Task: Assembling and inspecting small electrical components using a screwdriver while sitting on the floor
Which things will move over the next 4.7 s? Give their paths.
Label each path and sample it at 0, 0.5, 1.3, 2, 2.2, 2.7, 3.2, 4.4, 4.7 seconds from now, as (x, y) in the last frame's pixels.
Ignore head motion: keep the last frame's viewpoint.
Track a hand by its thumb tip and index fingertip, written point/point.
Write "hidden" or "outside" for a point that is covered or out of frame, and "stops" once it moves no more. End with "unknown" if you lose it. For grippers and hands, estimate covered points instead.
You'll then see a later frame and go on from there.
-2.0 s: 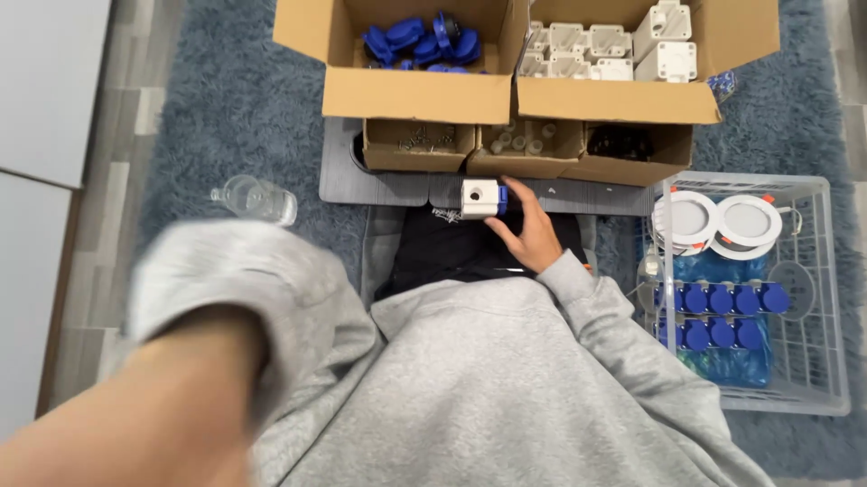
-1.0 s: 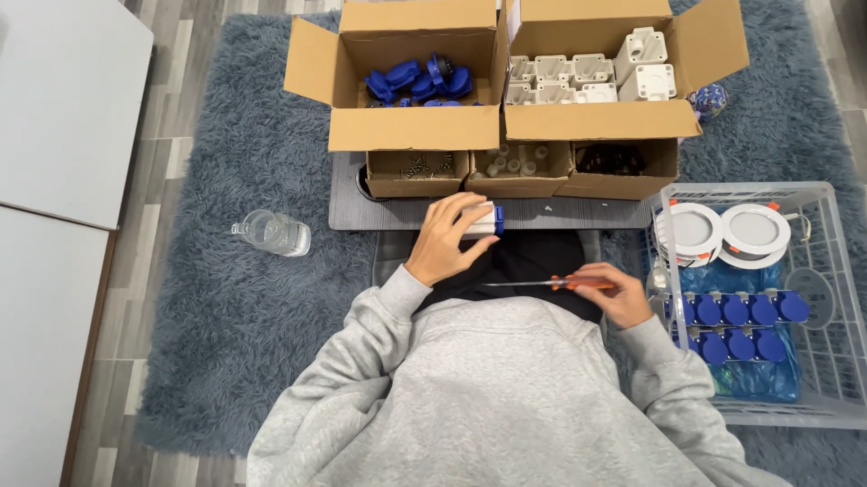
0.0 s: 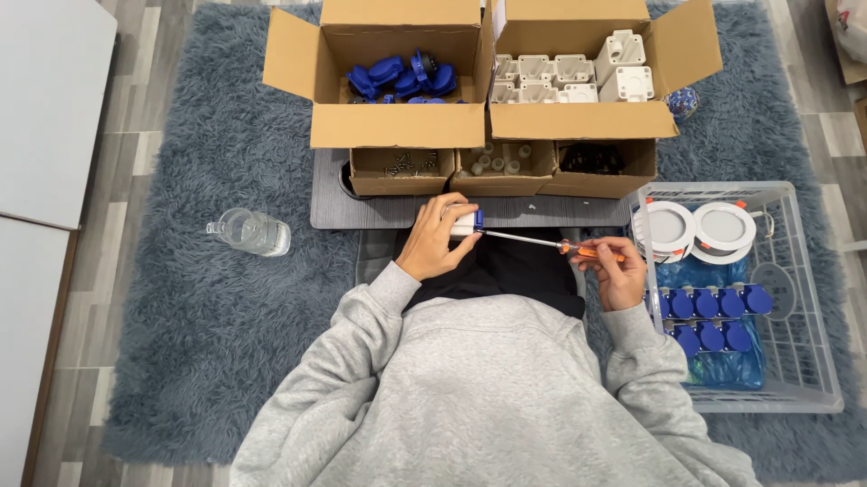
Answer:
right hand: (606, 245)/(599, 240) (606, 244)/(599, 240) (594, 246)/(587, 246) (589, 248)/(585, 240) (581, 258)/(587, 242) (582, 254)/(586, 239) (583, 252)/(587, 234) (581, 256)/(587, 237) (592, 245)/(580, 240)

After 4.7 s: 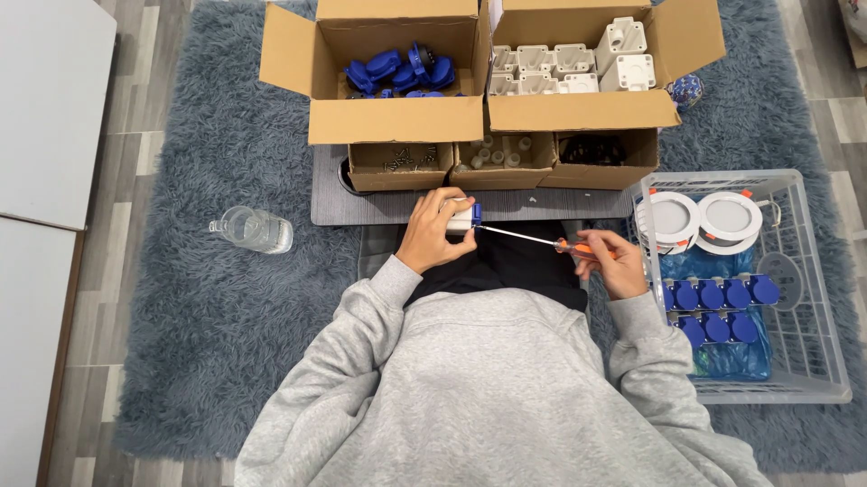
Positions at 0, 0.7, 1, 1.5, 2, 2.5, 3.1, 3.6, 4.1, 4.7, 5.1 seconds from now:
orange-handled screwdriver: (554, 243) (555, 238) (556, 241) (554, 240) (555, 241) (556, 237) (557, 239) (562, 237) (568, 235) (577, 226) (565, 224)
left hand: (473, 229)/(472, 201) (472, 229)/(473, 199) (471, 230)/(473, 201) (471, 229)/(473, 199) (472, 229)/(472, 199) (474, 228)/(473, 199) (474, 229)/(473, 199) (479, 222)/(482, 199) (470, 208)/(477, 202) (449, 194)/(452, 179) (469, 230)/(473, 192)
right hand: (596, 236)/(583, 232) (587, 242)/(585, 228) (592, 238)/(591, 226) (592, 237)/(588, 227) (594, 233)/(582, 230) (588, 247)/(591, 233) (593, 243)/(588, 236) (601, 244)/(597, 235) (609, 242)/(602, 233) (616, 239)/(611, 224) (615, 236)/(607, 222)

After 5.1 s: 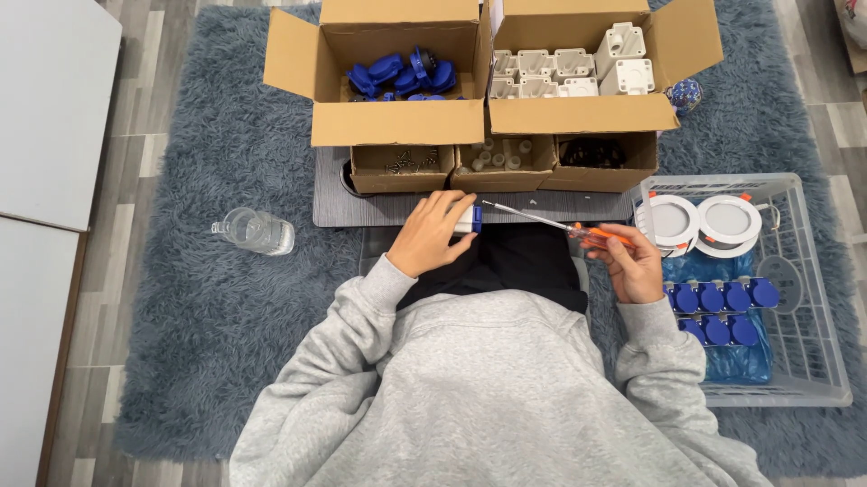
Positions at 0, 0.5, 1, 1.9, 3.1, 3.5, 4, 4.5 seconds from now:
orange-handled screwdriver: (565, 226) (565, 229) (557, 234) (553, 239) stops
left hand: (469, 232)/(473, 194) (474, 236)/(478, 211) (467, 233)/(474, 219) stops
right hand: (614, 238)/(606, 224) (620, 233)/(609, 225) (607, 235)/(597, 229) (599, 236)/(587, 232) (581, 243)/(577, 233) stops

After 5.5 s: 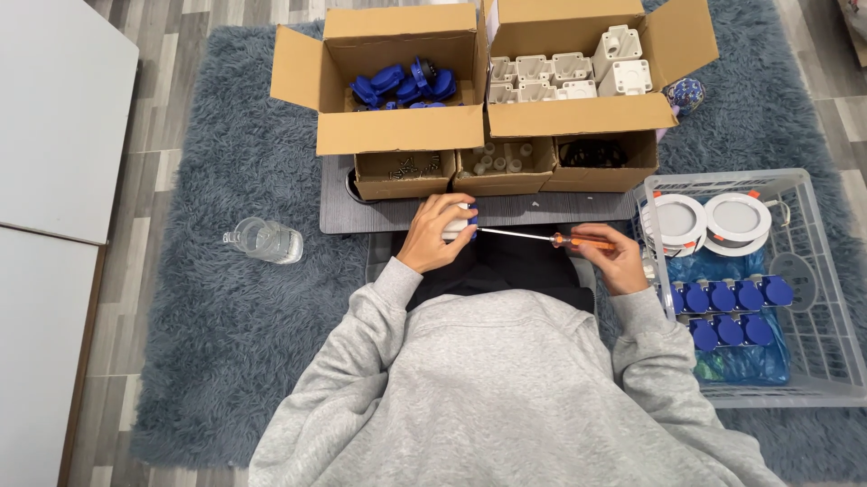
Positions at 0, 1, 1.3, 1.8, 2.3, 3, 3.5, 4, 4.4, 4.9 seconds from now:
orange-handled screwdriver: (549, 238) (550, 238) (551, 239) (551, 239) (552, 238) (557, 239) (565, 235) stops
left hand: (473, 227)/(475, 216) (470, 232)/(474, 217) (470, 232)/(474, 216) (471, 231)/(474, 215) (471, 231)/(474, 215) (474, 229)/(477, 214) (462, 209)/(466, 207) (427, 190)/(427, 192) (470, 232)/(462, 197) (475, 238)/(477, 212)
right hand: (579, 243)/(578, 231) (581, 241)/(581, 229) (587, 237)/(582, 228) (587, 239)/(580, 232) (584, 241)/(581, 231) (588, 245)/(586, 237) (602, 241)/(597, 235) (607, 239)/(601, 229) (606, 238)/(600, 224) (614, 229)/(603, 224)

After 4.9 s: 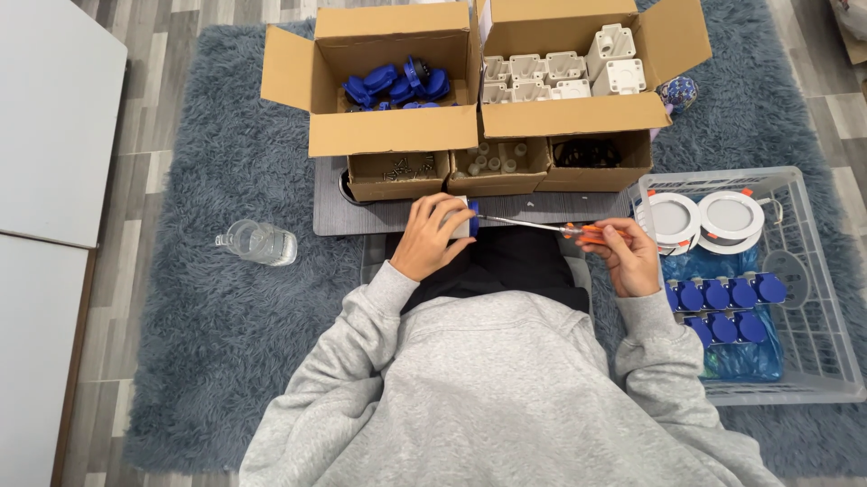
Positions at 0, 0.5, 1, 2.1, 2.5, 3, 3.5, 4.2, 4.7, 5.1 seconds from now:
orange-handled screwdriver: (561, 229) (560, 236) (555, 237) (550, 245) (550, 242) (549, 242) (551, 243) (562, 241) (567, 236) (578, 231)
left hand: (472, 237)/(474, 211) (479, 240)/(471, 231) (473, 233)/(473, 224) (470, 233)/(476, 223) (467, 234)/(475, 224) (466, 236)/(472, 225) (466, 236)/(473, 225) (476, 228)/(478, 220) (471, 214)/(473, 210) (418, 173)/(413, 174)
right hand: (610, 227)/(600, 222) (609, 232)/(601, 227) (606, 232)/(597, 230) (591, 233)/(576, 233) (585, 245)/(578, 233) (584, 243)/(581, 232) (585, 243)/(582, 236) (599, 244)/(595, 239) (605, 241)/(599, 235) (618, 238)/(610, 230)

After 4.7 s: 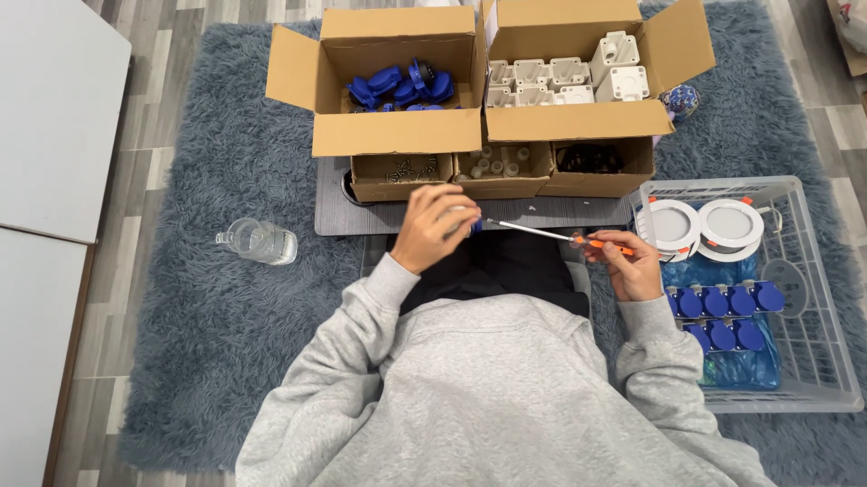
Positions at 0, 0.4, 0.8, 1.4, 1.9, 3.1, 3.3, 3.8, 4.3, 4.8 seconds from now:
left hand: (474, 214)/(477, 210) (422, 172)/(418, 172) (475, 236)/(467, 196) (470, 233)/(475, 207) (478, 242)/(475, 228) (476, 234)/(476, 222) stops
right hand: (607, 244)/(601, 238) (619, 241)/(612, 234) (619, 243)/(614, 229) (620, 233)/(611, 224) (610, 237)/(601, 231) (602, 238)/(591, 235) (595, 242)/(588, 237) (604, 237)/(584, 231) (587, 248)/(582, 238) (586, 249)/(585, 239)

